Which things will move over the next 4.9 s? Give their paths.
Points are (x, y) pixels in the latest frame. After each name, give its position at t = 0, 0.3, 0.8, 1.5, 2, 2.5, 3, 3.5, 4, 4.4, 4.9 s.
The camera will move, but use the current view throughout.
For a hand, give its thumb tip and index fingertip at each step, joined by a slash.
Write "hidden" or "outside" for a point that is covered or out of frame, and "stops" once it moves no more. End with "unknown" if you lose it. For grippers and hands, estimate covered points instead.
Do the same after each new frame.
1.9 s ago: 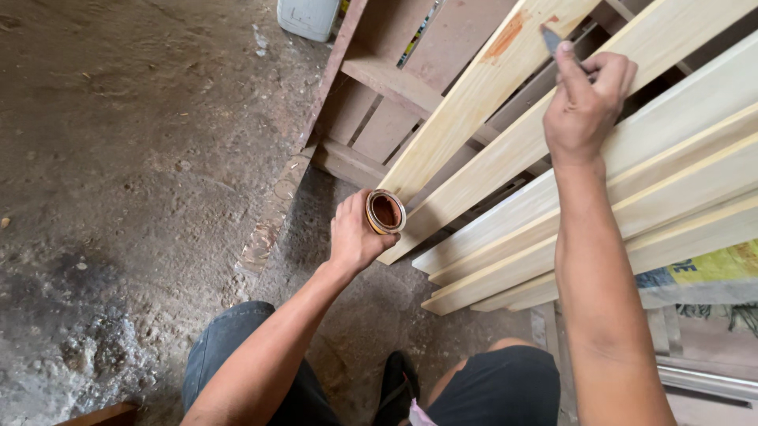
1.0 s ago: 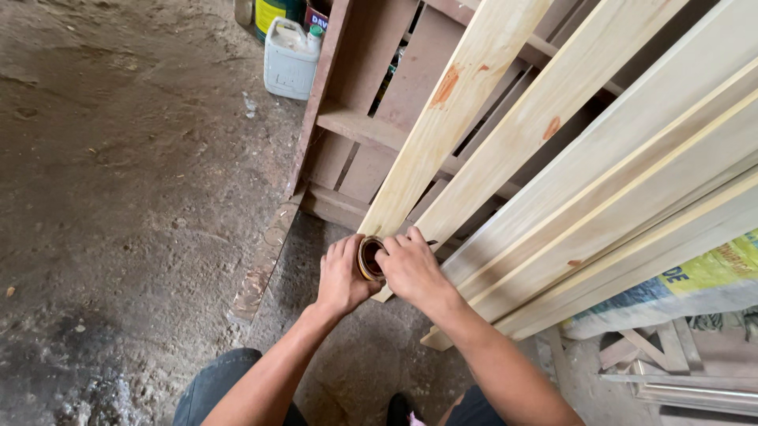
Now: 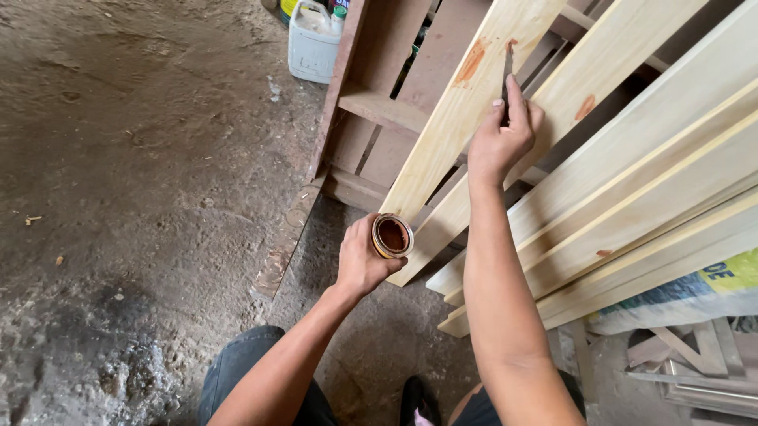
small yellow can of wood filler: (392, 237) (388, 237) (388, 237) (385, 236) (375, 224) (364, 222) (367, 222) (364, 221) stops
pointed metal putty knife: (506, 89) (509, 77) (515, 72) (503, 105) (460, 191) (443, 202) (434, 199) (432, 201) (462, 200) (467, 200) (467, 189)
left hand: (401, 261)/(381, 216) (399, 260)/(379, 217) (398, 261)/(377, 218) (394, 259)/(375, 217) (390, 244)/(360, 205) (388, 235)/(351, 206) (390, 234)/(353, 208) (381, 239)/(350, 207) (379, 243)/(348, 209) stops
right hand: (500, 103)/(511, 79) (496, 103)/(507, 76) (504, 93)/(512, 66) (505, 123)/(497, 102) (473, 203)/(464, 194) (461, 214)/(449, 203) (448, 209)/(438, 199) (452, 213)/(437, 202) (459, 208)/(444, 196) (461, 208)/(448, 196) (470, 207)/(456, 195)

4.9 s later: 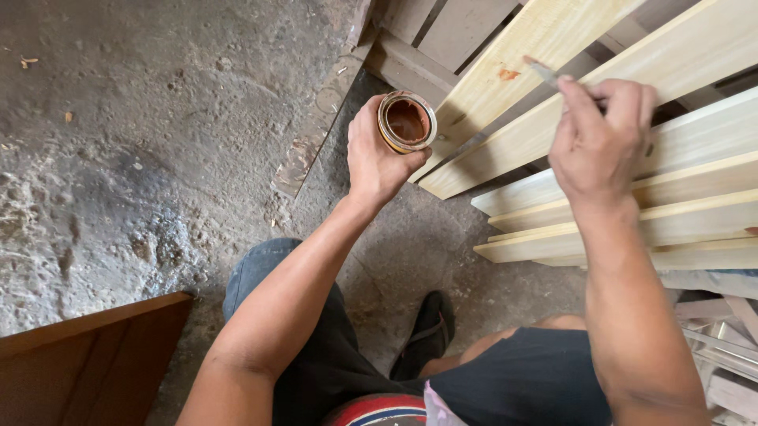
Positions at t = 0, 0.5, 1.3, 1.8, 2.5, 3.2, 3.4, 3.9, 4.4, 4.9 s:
pointed metal putty knife: (566, 86) (542, 87) (580, 66) (581, 54) (562, 56) (602, 26) (570, 85) (538, 106) (532, 109) (556, 180)
right hand: (562, 114)/(548, 94) (555, 109)/(541, 95) (581, 85)/(568, 62) (577, 86)/(564, 61) (576, 70)/(564, 46) (619, 64)/(606, 26) (580, 108)/(567, 86) (529, 114)/(514, 96) (521, 114)/(508, 99) (566, 201)/(554, 177)

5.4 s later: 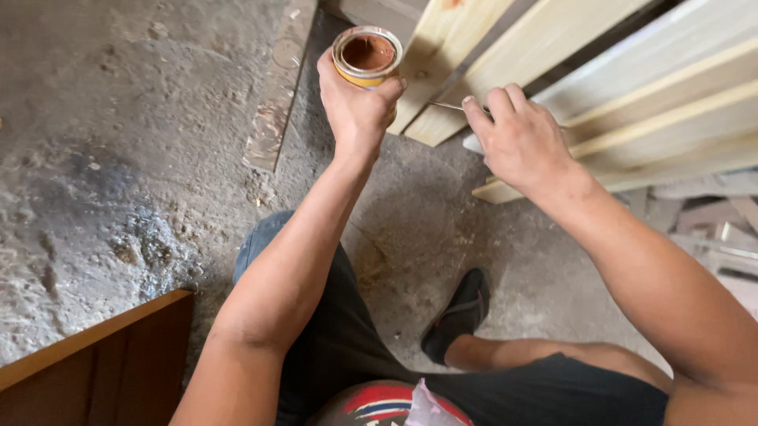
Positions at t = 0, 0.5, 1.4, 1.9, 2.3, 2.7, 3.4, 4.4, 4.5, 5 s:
small yellow can of wood filler: (367, 57) (347, 65) (360, 75) (363, 81) (363, 80) (362, 78) (364, 80) (365, 87) stops
pointed metal putty knife: (465, 110) (505, 87) (484, 76) (507, 58) (480, 74) (482, 67) (485, 71) (418, 115) (415, 115) (417, 107)
left hand: (398, 78)/(347, 40) (379, 85)/(326, 51) (387, 98)/(339, 60) (388, 100)/(343, 69) (388, 101)/(340, 69) (386, 103)/(337, 69) (388, 104)/(337, 69) (385, 103)/(344, 82) (384, 104)/(346, 85) (384, 104)/(355, 89)
right hand: (489, 121)/(473, 97) (497, 94)/(486, 78) (488, 87)/(468, 69) (502, 68)/(486, 52) (483, 82)/(465, 67) (481, 81)/(462, 65) (487, 79)/(465, 62) (431, 128)/(421, 114) (426, 125)/(419, 111) (425, 116)/(426, 108)

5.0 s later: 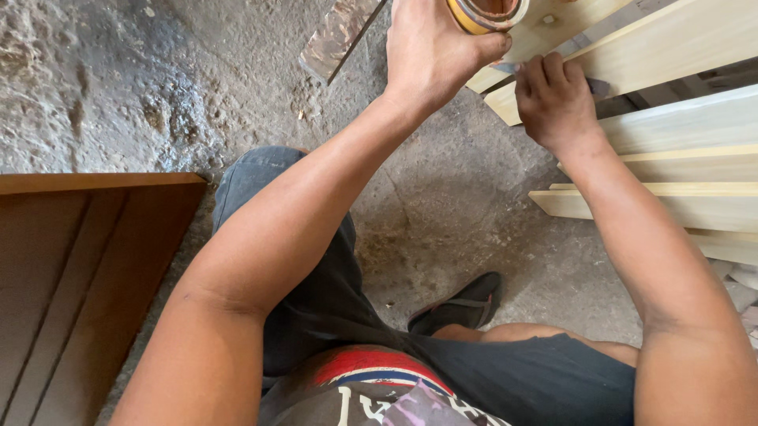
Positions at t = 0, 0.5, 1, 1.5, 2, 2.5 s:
small yellow can of wood filler: (488, 12) (489, 11) (493, 13) (472, 7) (478, 9) (472, 1)
pointed metal putty knife: (520, 70) (515, 72) (519, 63) (528, 81) (532, 68) (534, 82)
left hand: (498, 42)/(470, 9) (503, 38)/(475, 11) (503, 41)/(474, 14) (487, 43)/outside (486, 45)/outside (489, 45)/outside

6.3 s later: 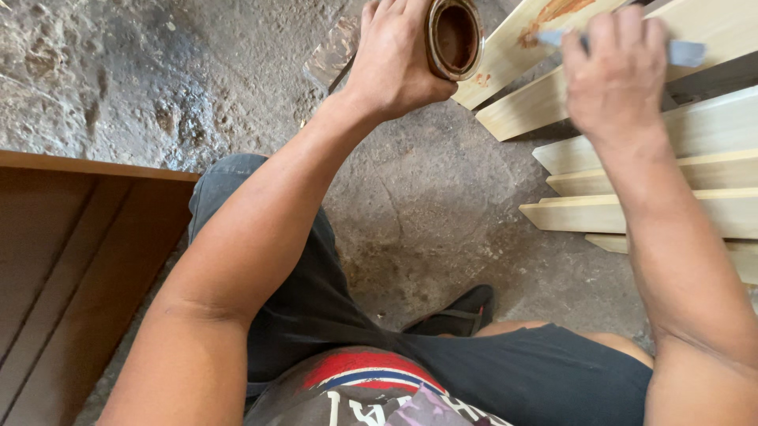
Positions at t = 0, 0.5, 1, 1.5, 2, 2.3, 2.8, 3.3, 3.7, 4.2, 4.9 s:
small yellow can of wood filler: hidden (453, 39) (456, 37) (450, 26) (555, 78) (647, 128) (743, 173) (665, 38) (616, 28) (605, 41) (591, 47)
pointed metal putty knife: (616, 45) (604, 52) (606, 43) (531, 72) (615, 78) (707, 102) outside hidden hidden hidden hidden
right hand: (582, 60)/(579, 44) (576, 61)/(575, 47) (572, 63)/(568, 48) (548, 78)/(547, 81) (582, 74)/(613, 61) (590, 149)/(707, 89) (755, 191)/outside unknown

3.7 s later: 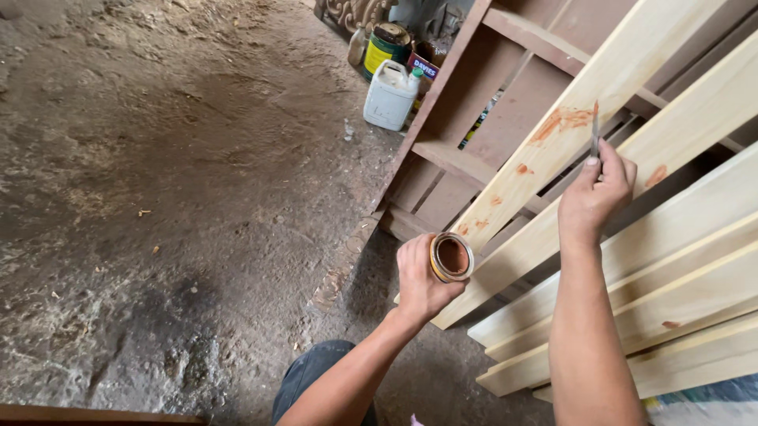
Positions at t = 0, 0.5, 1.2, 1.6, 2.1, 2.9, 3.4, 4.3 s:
small yellow can of wood filler: (451, 257) (450, 262) (448, 265) (463, 254) (657, 368) hidden hidden hidden
pointed metal putty knife: (595, 146) (605, 139) (580, 120) (540, 157) (680, 66) hidden hidden hidden
left hand: (460, 277)/(440, 240) (460, 282)/(439, 240) (459, 283)/(439, 244) (476, 284)/(452, 230) (678, 340)/(557, 265) unknown
right hand: (594, 162)/(599, 141) (605, 157)/(613, 137) (586, 140)/(588, 111) (547, 170)/(546, 157) (682, 294)/(654, 275) unknown

